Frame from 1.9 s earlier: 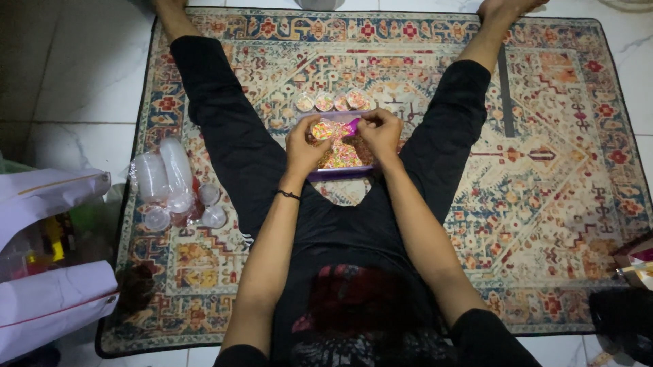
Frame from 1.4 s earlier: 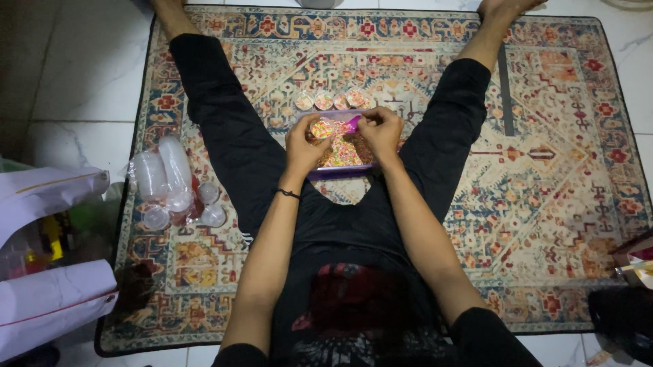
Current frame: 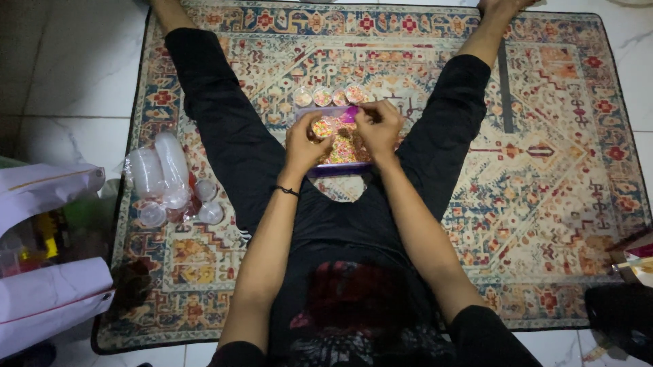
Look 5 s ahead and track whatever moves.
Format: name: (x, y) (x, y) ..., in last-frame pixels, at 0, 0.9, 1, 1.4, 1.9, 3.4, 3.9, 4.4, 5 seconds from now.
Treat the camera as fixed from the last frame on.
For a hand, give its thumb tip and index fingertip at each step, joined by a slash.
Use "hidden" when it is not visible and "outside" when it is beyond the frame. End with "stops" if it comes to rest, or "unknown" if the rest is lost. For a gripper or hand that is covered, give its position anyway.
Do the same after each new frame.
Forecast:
small purple scoop: (349, 115) (337, 135) (334, 142) (334, 144) (340, 132) (351, 121) (352, 119) (342, 114) (340, 129)
right hand: (362, 110)/(361, 107) (340, 129)/(340, 126) (334, 139)/(336, 135) (334, 144)/(334, 142) (346, 125)/(344, 121) (358, 115)/(358, 112) (361, 113)/(361, 110) (349, 107)/(351, 109) (343, 120)/(345, 118)

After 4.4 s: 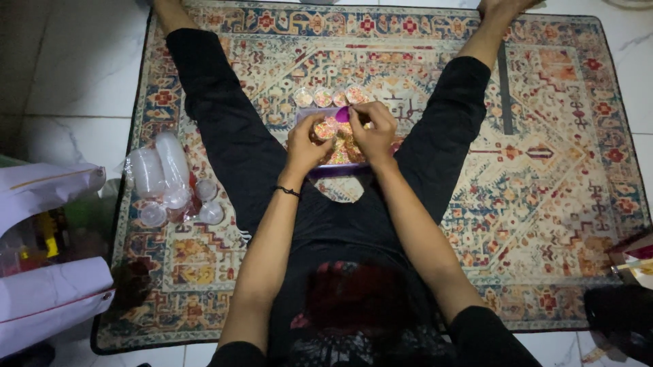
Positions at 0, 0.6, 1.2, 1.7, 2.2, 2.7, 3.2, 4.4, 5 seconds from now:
small purple scoop: (343, 114) (341, 130) (337, 139) (335, 153) (339, 135) (343, 129) (343, 128) (347, 123) (349, 122)
right hand: (351, 108)/(352, 109) (344, 120)/(346, 118) (339, 128)/(340, 126) (333, 144)/(333, 141) (345, 125)/(344, 121) (349, 120)/(348, 118) (349, 121)/(349, 118) (353, 116)/(354, 114) (359, 115)/(357, 112)

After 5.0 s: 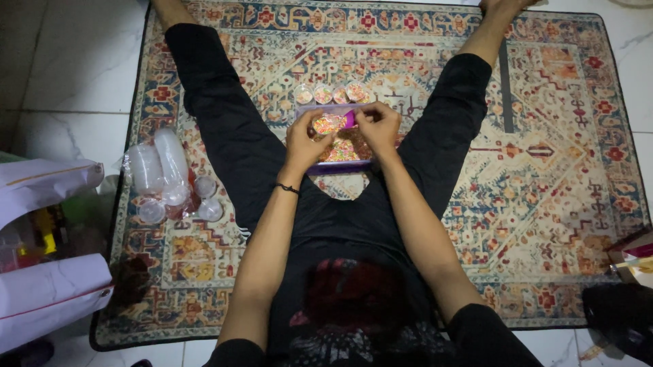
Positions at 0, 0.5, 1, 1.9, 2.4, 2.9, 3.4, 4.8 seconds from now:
small purple scoop: (350, 119) (351, 118) (351, 118) (352, 117) (353, 117) (349, 110) (347, 119) (336, 137)
right hand: (359, 112)/(358, 109) (357, 110)/(360, 108) (359, 110)/(360, 107) (358, 110)/(361, 108) (361, 109)/(363, 107) (359, 101)/(361, 103) (355, 112)/(357, 109) (338, 127)/(338, 124)

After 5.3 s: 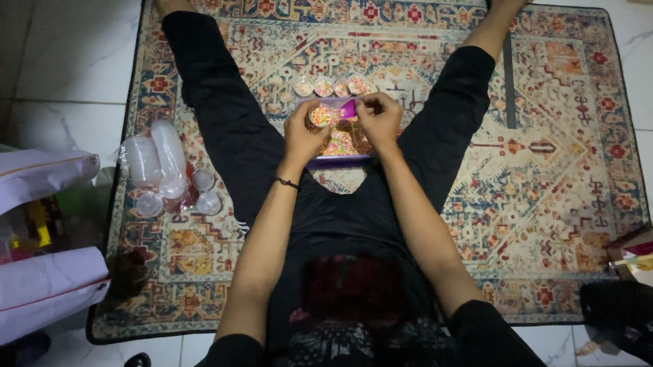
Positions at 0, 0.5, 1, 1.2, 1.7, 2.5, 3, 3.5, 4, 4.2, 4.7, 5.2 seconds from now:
small purple scoop: (349, 109) (352, 104) (341, 124) (336, 135) (348, 115) (352, 110) (340, 111) (345, 118) (343, 123) (341, 128) (341, 125) (351, 105)
right hand: (359, 103)/(359, 100) (361, 97)/(362, 95) (344, 114)/(345, 111) (334, 130)/(336, 126) (355, 107)/(355, 104) (363, 102)/(364, 100) (347, 102)/(349, 101) (351, 110)/(354, 107) (347, 115)/(349, 110) (345, 117)/(346, 115) (350, 116)/(347, 113) (359, 99)/(362, 98)

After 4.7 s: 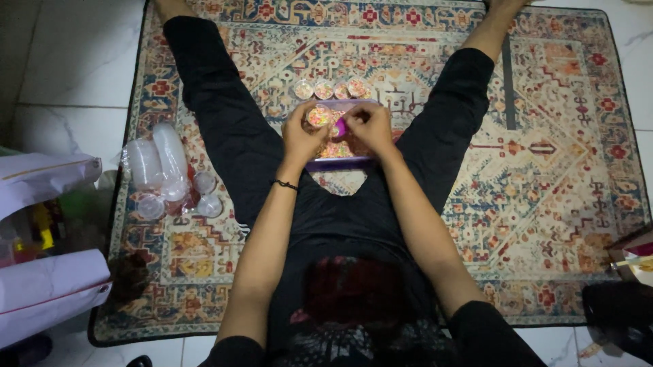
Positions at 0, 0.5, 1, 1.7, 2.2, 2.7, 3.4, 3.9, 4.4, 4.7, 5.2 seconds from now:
small clear cup of colorful beads: (318, 117) (323, 120) (316, 117) (340, 132) (337, 127) (334, 122) (324, 115) (327, 117) (320, 117) stops
small purple scoop: (340, 127) (349, 107) (347, 122) (348, 140) (348, 140) (348, 140) (345, 135) (342, 136) (337, 133) (337, 136) (349, 115)
left hand: (331, 126)/(317, 101) (334, 131)/(323, 106) (328, 126)/(314, 104) (346, 144)/(336, 111) (342, 142)/(324, 102) (339, 136)/(326, 104) (331, 128)/(311, 89) (333, 128)/(298, 85) (334, 128)/(322, 97) (331, 126)/(317, 100) (333, 127)/(318, 101)
right hand: (350, 118)/(346, 115) (358, 101)/(361, 100) (353, 111)/(356, 107) (349, 103)/(351, 88) (346, 106)/(347, 97) (346, 111)/(344, 104) (350, 115)/(348, 108) (343, 130)/(342, 123) (340, 127)/(340, 122) (339, 130)/(337, 127) (359, 111)/(355, 106)

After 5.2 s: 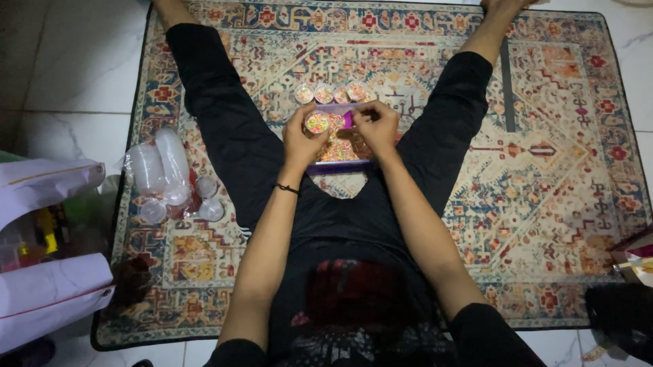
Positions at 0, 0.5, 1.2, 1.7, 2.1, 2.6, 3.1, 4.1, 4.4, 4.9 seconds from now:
small purple scoop: (348, 119) (351, 118) (352, 113) (340, 128) (335, 139) (349, 115) (342, 112) (335, 147) (340, 131) (344, 125)
right hand: (359, 115)/(354, 110) (360, 110)/(361, 106) (361, 104)/(363, 105) (346, 120)/(346, 116) (340, 129)/(338, 127) (359, 108)/(360, 106) (349, 105)/(351, 106) (337, 142)/(338, 139) (350, 121)/(345, 119) (356, 117)/(352, 114)

